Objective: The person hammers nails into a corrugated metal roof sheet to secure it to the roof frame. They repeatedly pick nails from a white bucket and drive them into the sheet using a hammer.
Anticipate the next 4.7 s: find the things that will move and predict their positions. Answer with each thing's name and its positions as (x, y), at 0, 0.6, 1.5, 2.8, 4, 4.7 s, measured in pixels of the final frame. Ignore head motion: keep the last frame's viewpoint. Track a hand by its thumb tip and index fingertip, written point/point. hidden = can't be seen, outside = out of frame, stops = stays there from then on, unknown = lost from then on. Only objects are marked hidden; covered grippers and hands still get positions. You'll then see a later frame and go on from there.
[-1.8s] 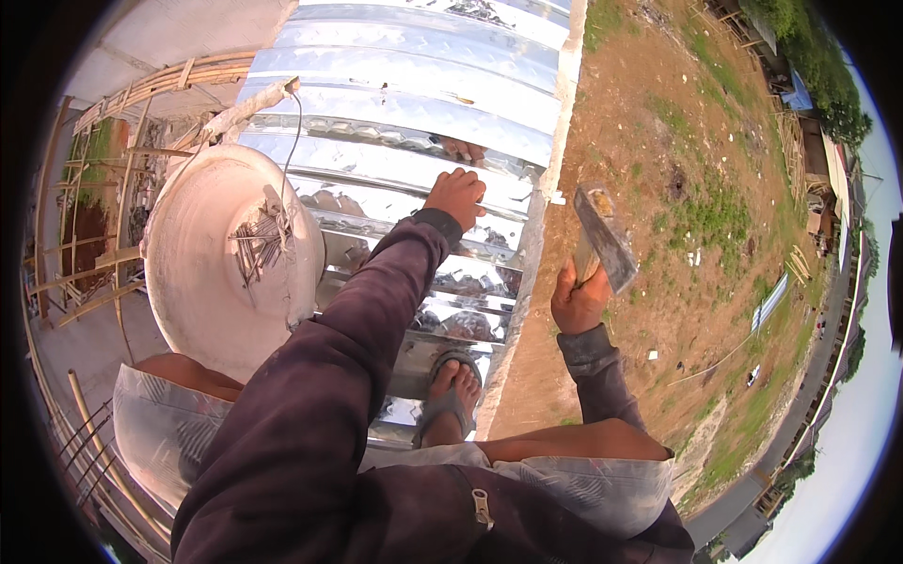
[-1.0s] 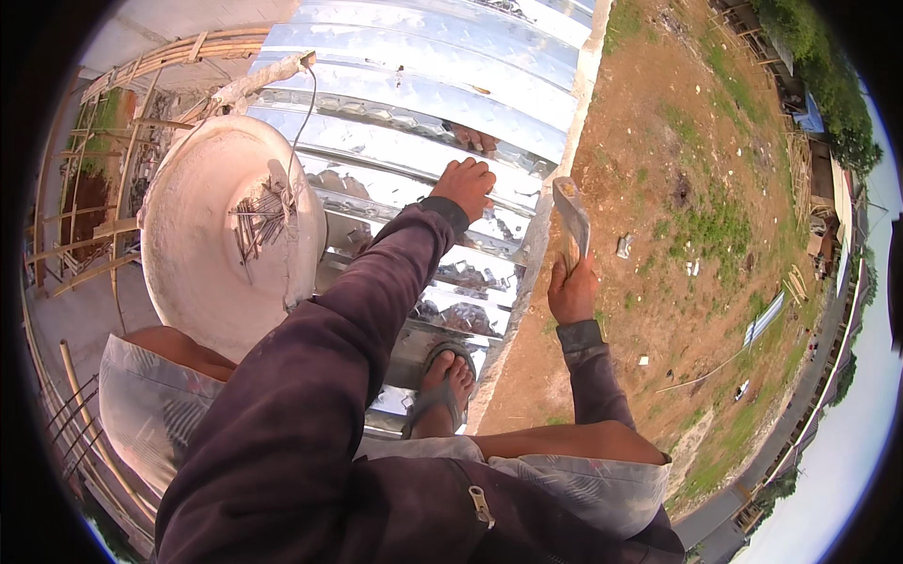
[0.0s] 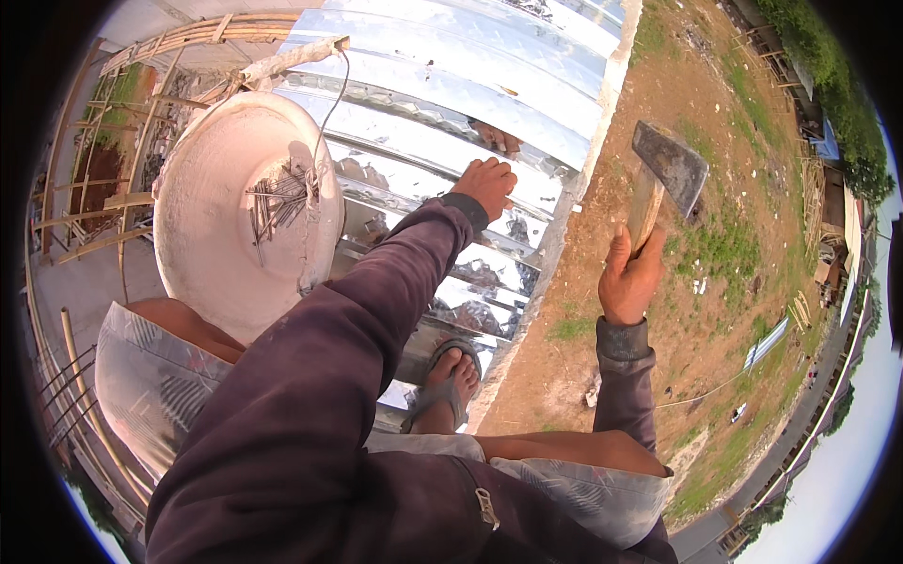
hatchet-style hammer with wooden handle: (657, 189) (686, 293) (584, 229) (598, 332) (556, 41) (530, 57)
white bucket of nails: (248, 216) (248, 216) (248, 216) (199, 171) outside outside
left hand: (510, 203)/(509, 189) (517, 206)/(517, 191) (512, 204)/(512, 190) (136, 165)/(151, 138) (146, 30)/(152, 25) outside/(249, 2)
right hand: (624, 235)/(636, 233) (620, 249)/(630, 242) (589, 265)/(599, 257) (555, 360)/(557, 364) (544, 75)/(560, 74) (520, 87)/(537, 83)

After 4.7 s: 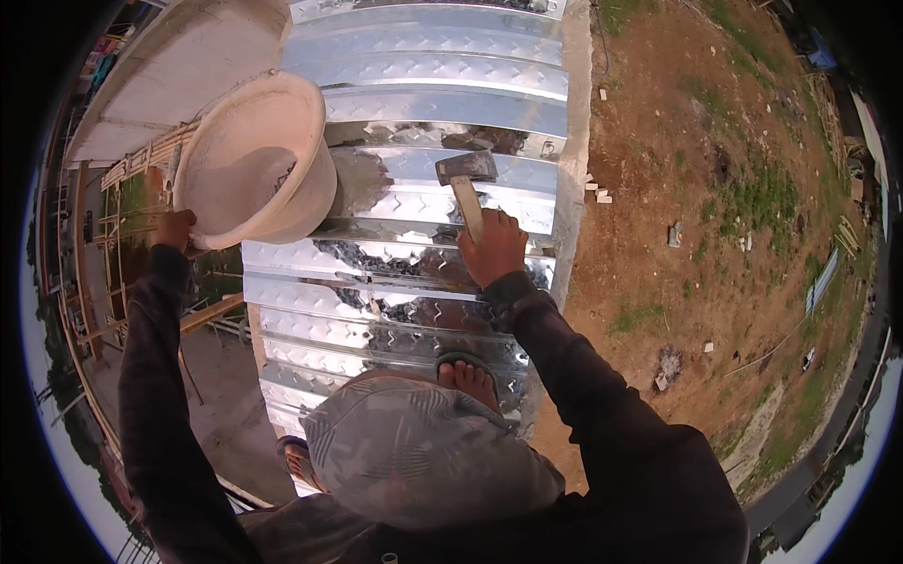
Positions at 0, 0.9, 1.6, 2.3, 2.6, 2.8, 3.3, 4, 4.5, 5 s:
hatchet-style hammer with wooden handle: (467, 190) (481, 183) (469, 180) (488, 177) (489, 177) (484, 175) (487, 168) (496, 165) (572, 194) (580, 210)
white bucket of nails: (257, 164) (198, 174) (198, 174) (219, 322) (286, 461) (286, 452) (303, 420) (303, 420) hidden hidden
left hand: (190, 210)/(194, 212) (478, 529)/(510, 506) (269, 272)/(280, 189) (240, 406)/(240, 393) (328, 504)/(325, 493) (333, 476)/(328, 465) (283, 410)/(286, 406) (276, 386)/(275, 383) (198, 335)/(199, 336) (476, 121)/(487, 123)
right hand: (465, 237)/(482, 219) (482, 229)/(500, 215) (465, 227)/(486, 216) (487, 219)/(501, 211) (486, 218)/(500, 210) (486, 215)/(500, 206) (493, 216)/(505, 206) (503, 216)/(517, 205) (539, 242)/(555, 234) (576, 263)/(591, 243)

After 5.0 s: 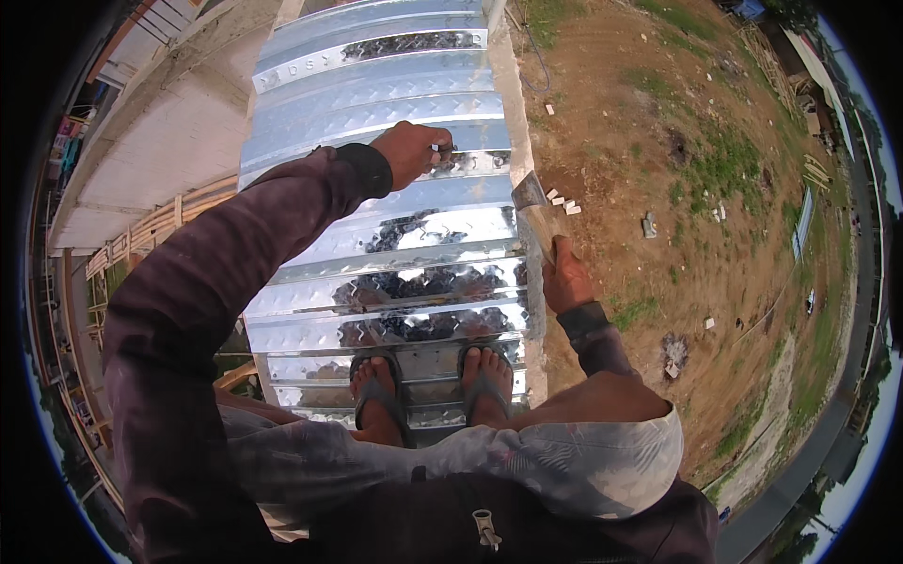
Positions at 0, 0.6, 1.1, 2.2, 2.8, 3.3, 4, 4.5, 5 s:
hatchet-style hammer with wooden handle: (538, 214) (527, 231) (535, 237) (518, 182) (516, 194) (546, 184) (534, 187) (561, 182) (540, 183)
steel nail: (436, 147) (481, 200) (485, 197) (507, 200) (509, 202) (504, 185) (516, 199) stops
left hand: (428, 156)/(438, 155) (481, 193)/(483, 191) (488, 200)/(487, 201) (504, 203)/(504, 200) (506, 206)/(507, 202) (507, 193)/(509, 191) (508, 201)/(516, 198) stops
right hand: (546, 261)/(555, 241) (545, 277)/(547, 265) (554, 284)/(557, 273) (544, 229)/(550, 211) (548, 241)/(551, 220) (554, 241)/(562, 222) (550, 238)/(555, 213) (559, 233)/(570, 210) (553, 234)/(560, 207)

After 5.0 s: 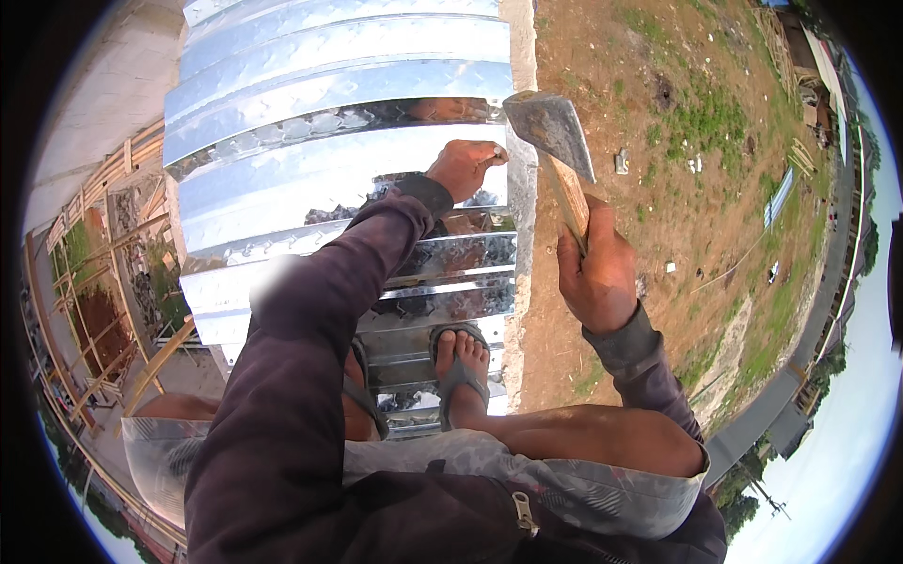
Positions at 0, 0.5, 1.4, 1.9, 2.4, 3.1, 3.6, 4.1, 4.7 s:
hatchet-style hammer with wooden handle: (557, 162) (532, 166) (630, 196) (536, 172) (525, 151) (726, 280) (536, 188) (550, 162) (676, 203)
left hand: (492, 161)/(504, 156) (491, 166)/(501, 159) (437, 142)/(443, 131) (443, 135)/(450, 125) (438, 136)/(444, 124) (447, 141)/(452, 128) (451, 138)/(456, 123) (444, 141)/(450, 125) (442, 143)/(447, 128)
right hand: (565, 233)/(580, 200) (557, 231)/(565, 213) (576, 234)/(602, 201) (556, 225)/(570, 205) (549, 198)/(564, 187) (583, 218)/(601, 197) (576, 226)/(586, 211) (563, 210)/(574, 195) (568, 208)/(582, 196)

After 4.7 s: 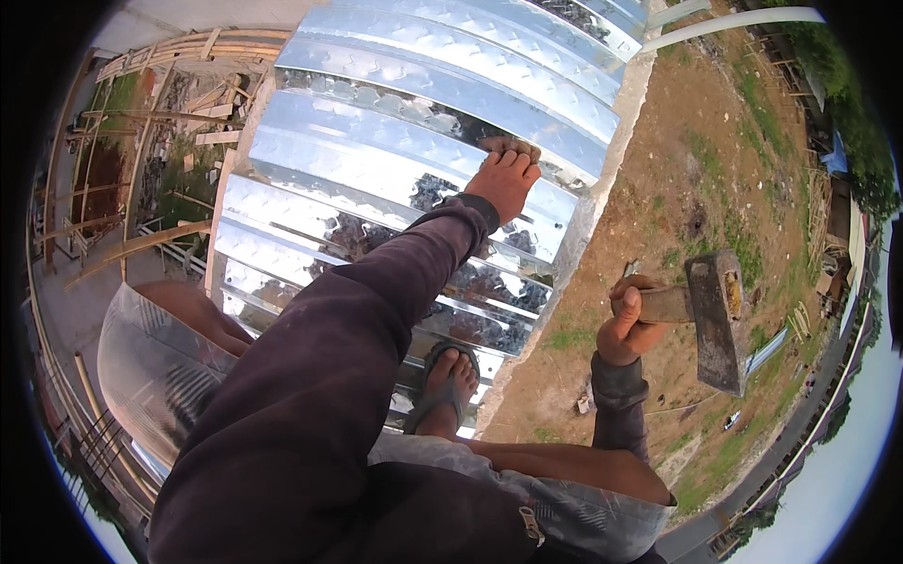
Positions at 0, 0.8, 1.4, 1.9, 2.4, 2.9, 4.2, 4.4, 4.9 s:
hatchet-style hammer with wooden handle: (691, 310) (573, 241) (590, 229) (588, 229) (554, 173) (439, 137) (407, 134) (409, 133) (375, 123)
white bucket of nails: hidden hidden (214, 405) (214, 405) (215, 403) (238, 458) hidden hidden hidden
steel nail: hidden hidden hidden hidden hidden hidden (235, 159) (239, 124) (294, 97)
left hand: (521, 187)/(531, 176) (503, 143)/(507, 138) (188, 421)/(192, 418) (234, 373)/(230, 368) (191, 435)/(188, 433) (220, 481)/(219, 481) (248, 155)/(246, 152) (252, 123)/(245, 119) (296, 110)/(298, 104)
right hand: (608, 284)/(621, 279) (567, 281)/(580, 278) (583, 267)/(594, 259) (583, 270)/(595, 264) (597, 212)/(601, 205) (475, 167)/(485, 158) (420, 185)/(438, 179) (416, 184)/(437, 177) (383, 162)/(400, 165)

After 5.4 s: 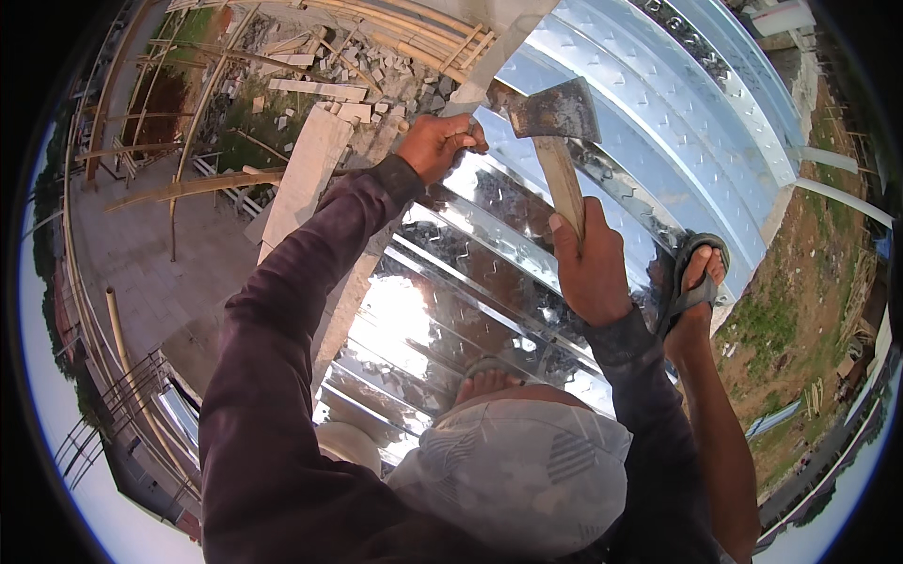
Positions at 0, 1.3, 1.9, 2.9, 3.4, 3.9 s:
hatchet-style hammer with wooden handle: (557, 148) (552, 140) (546, 155) (558, 187) (584, 173) (589, 173)
left hand: (469, 140)/(479, 144) (468, 144)/(479, 147) (469, 152)/(486, 152) (467, 152)/(486, 150) (460, 191)/(461, 160) (479, 233)/(466, 198)
right hand: (557, 220)/(572, 217) (527, 211)/(548, 198) (543, 215)/(559, 203) (546, 227)/(558, 213) (559, 223)/(573, 214) (552, 216)/(566, 200)

